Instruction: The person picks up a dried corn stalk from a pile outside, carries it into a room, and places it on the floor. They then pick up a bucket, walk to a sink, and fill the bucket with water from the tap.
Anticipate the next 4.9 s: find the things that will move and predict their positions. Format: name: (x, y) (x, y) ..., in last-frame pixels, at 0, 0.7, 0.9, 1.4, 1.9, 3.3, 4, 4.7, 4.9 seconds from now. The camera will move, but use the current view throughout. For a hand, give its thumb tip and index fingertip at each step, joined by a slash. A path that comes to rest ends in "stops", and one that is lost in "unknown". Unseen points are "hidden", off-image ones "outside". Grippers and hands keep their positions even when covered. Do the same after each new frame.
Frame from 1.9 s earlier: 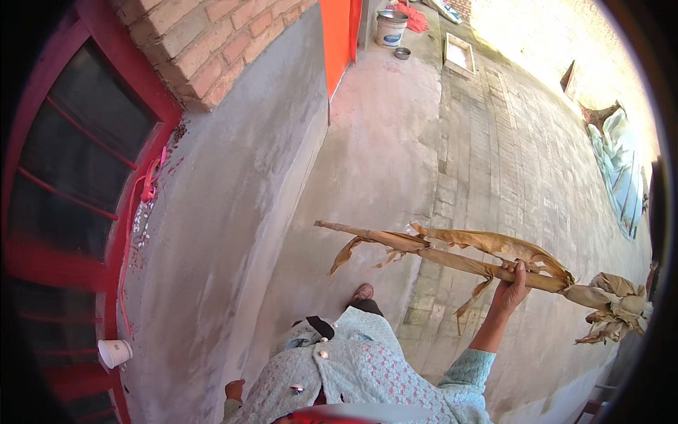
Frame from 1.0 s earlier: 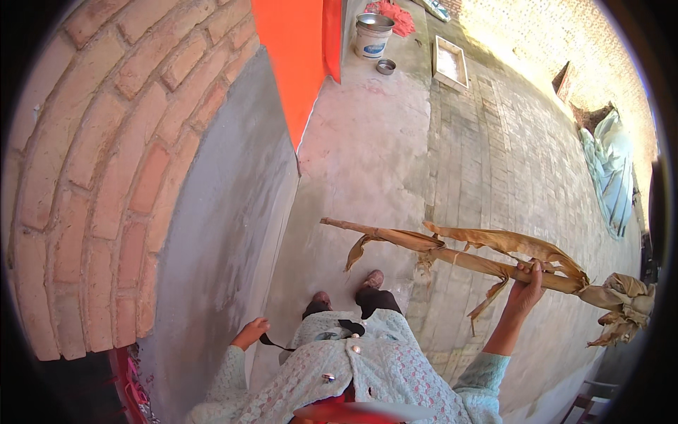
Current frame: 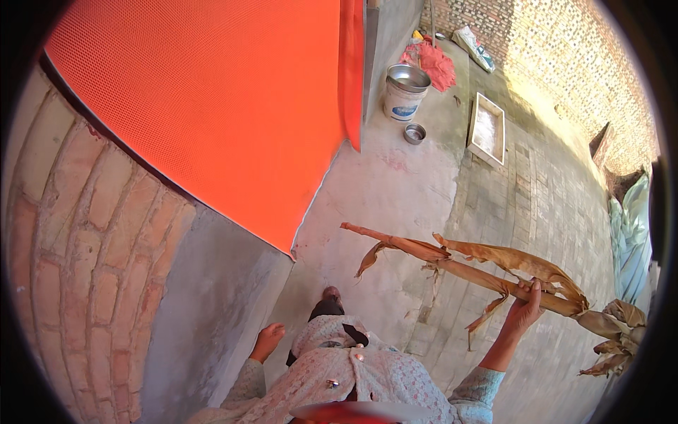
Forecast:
dried corn stalk: (572, 310) (558, 178) (556, 151) (533, 83) (505, 54) (491, 39) (491, 39) (481, 31) (474, 29)
orange mesh door curtain: (217, 101) (217, 101) (217, 101) (217, 101) (229, 75) (207, 105) (201, 116) (142, 171) (124, 189)
gray door with patterned glass and round knob: hidden hidden hidden hidden hidden (339, 17) (345, 14) outside outside
left hand: (284, 331)/(283, 325) (300, 234)/(297, 229) (308, 231)/(305, 228) (348, 142)/(343, 139) (370, 25)/(373, 19) (342, 25)/(334, 16) (338, 23)/(330, 13) (258, 40)/(252, 22) (242, 41)/(236, 22)
right hand: (538, 285)/(542, 280) (517, 164)/(522, 161) (516, 144)/(520, 141) (497, 84)/(503, 82) (470, 58)/(472, 57) (460, 49)/(463, 47) (460, 50)/(462, 48) (450, 44)/(452, 41) (442, 43)/(444, 41)

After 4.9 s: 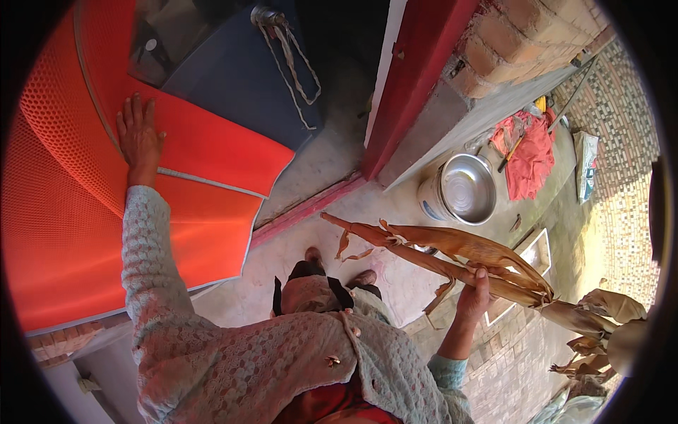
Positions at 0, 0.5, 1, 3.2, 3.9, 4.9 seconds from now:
dried corn stalk: (546, 305) (521, 265) (563, 228) (320, 67) (313, 27) outside
orange mesh door curtain: (101, 196) (61, 162) (61, 139) hidden (116, 261) (203, 196)
gray door with patterned glass and round knob: (228, 64) (146, 139) stops
left hand: (159, 133)/(152, 99) (108, 161)/(94, 133) (107, 172)/(95, 146) unknown
right hand: (481, 271)/(495, 262) (429, 228)/(437, 221) (454, 225)/(462, 212) (255, 117)/(263, 110) (247, 72)/(250, 69) (242, 13)/(246, 11)

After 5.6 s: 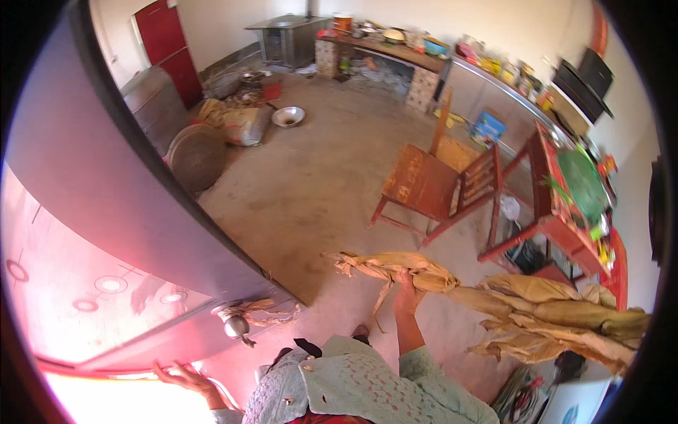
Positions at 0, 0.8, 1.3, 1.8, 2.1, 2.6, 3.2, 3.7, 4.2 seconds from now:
dried corn stalk: (493, 301) (475, 285) (473, 281) (467, 255) (450, 247) (427, 216) (331, 117) (246, 90) (221, 77)
gray door with patterned glass and round knob: (138, 291) (177, 389) outside outside (230, 419) stops
left hand: (170, 361)/(152, 362) (262, 381)/(258, 379) outside outside (274, 411)/(265, 421) (317, 295)/(301, 286) (299, 258)/(288, 255) (262, 216)/(259, 219) (246, 192)/(241, 197)
right hand: (405, 269)/(415, 264) (403, 265)/(414, 252) (404, 265)/(411, 251) (397, 256)/(405, 241) (392, 247)/(397, 236) (379, 230)/(382, 223) (330, 197)/(324, 193) (321, 173)/(312, 165) (355, 188)/(354, 184)

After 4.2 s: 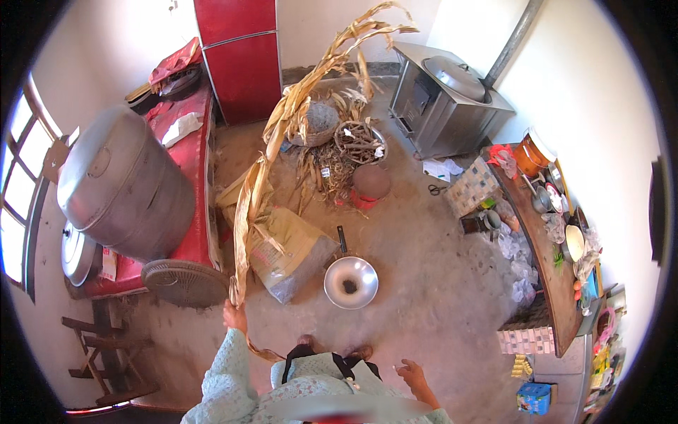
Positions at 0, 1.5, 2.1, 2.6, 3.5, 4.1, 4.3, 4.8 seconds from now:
dried corn stalk: (275, 138) (304, 184) (319, 182) (333, 174) (253, 171) stops
left hand: (243, 301)/(235, 302) (258, 326)/(256, 324) (272, 327)/(269, 330) (291, 331)/(289, 333) (401, 227)/(397, 229) (373, 253)/(373, 251) (373, 217)/(371, 218) (366, 182)/(365, 184)
right hand: (397, 369)/(402, 361) (418, 382)/(414, 383) (433, 359)/(432, 356) (464, 329)/(466, 324) (487, 303)/(485, 301) (486, 199)/(484, 200) (477, 174)/(476, 176) (492, 162)/(499, 160)

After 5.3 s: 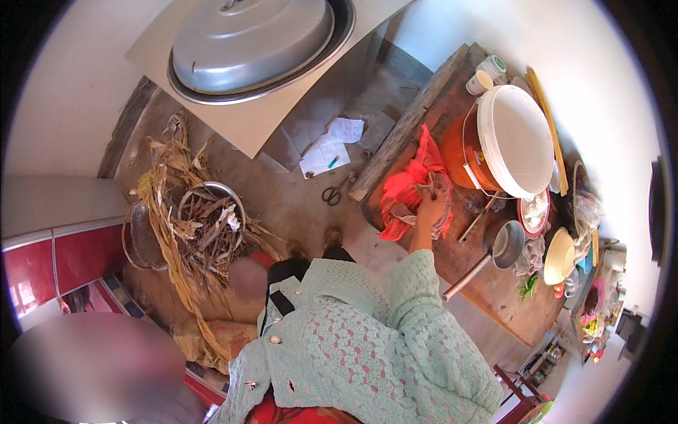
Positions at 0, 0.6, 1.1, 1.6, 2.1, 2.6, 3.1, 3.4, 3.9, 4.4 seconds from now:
red plastic bag: (409, 185) (425, 194) (393, 184) (369, 216) (313, 184) (273, 191) (254, 202) (268, 213) (216, 247) (189, 228)
brownish-gray rag: (432, 201) (433, 215) (404, 211) (389, 205) (421, 236) (425, 231) (431, 220) stops
left hand: (249, 336)/(248, 336) (226, 285)/(227, 282) (303, 202)/(303, 180) (360, 205)/(357, 196) (287, 179)/(290, 181) (235, 196)/(240, 191) (210, 210)/(216, 202) (222, 228)/(224, 221) (184, 260)/(175, 255) (167, 219)/(159, 212)
right hand: (426, 189)/(434, 188) (451, 206)/(453, 197) (425, 193)/(419, 180) (392, 205)/(389, 196) (452, 233)/(450, 227) (428, 231)/(442, 218) (348, 196)/(366, 169) (258, 211)/(260, 186) (204, 191)/(197, 174) (254, 137)/(256, 118)

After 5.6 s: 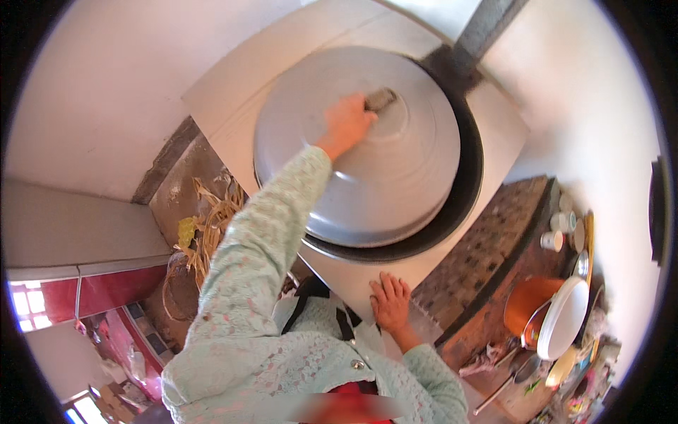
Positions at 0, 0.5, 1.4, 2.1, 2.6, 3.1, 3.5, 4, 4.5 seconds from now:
large domed metal wok lid: (357, 143) (254, 92) (252, 113) (277, 87) (282, 81) (286, 76) stops
white plastic basin: (564, 318) (564, 318) (564, 318) (564, 318) (564, 318) (564, 318) (564, 318) (556, 315) (537, 329)
left hand: (374, 115)/(364, 104) (203, 60)/(198, 58) (218, 83)/(214, 82) (249, 49)/(243, 49) (251, 46)/(236, 39) (322, 166)/(323, 149) (398, 294)/(408, 276) (390, 294)/(404, 278) (386, 286)/(403, 276)
right hand: (375, 298)/(375, 283) (374, 299)/(373, 284) (375, 304)/(375, 289) (375, 307)/(374, 293) (372, 304)/(371, 290) (363, 291)/(365, 276) (487, 326)/(494, 325) (535, 341)/(536, 337) (509, 358)/(510, 352)

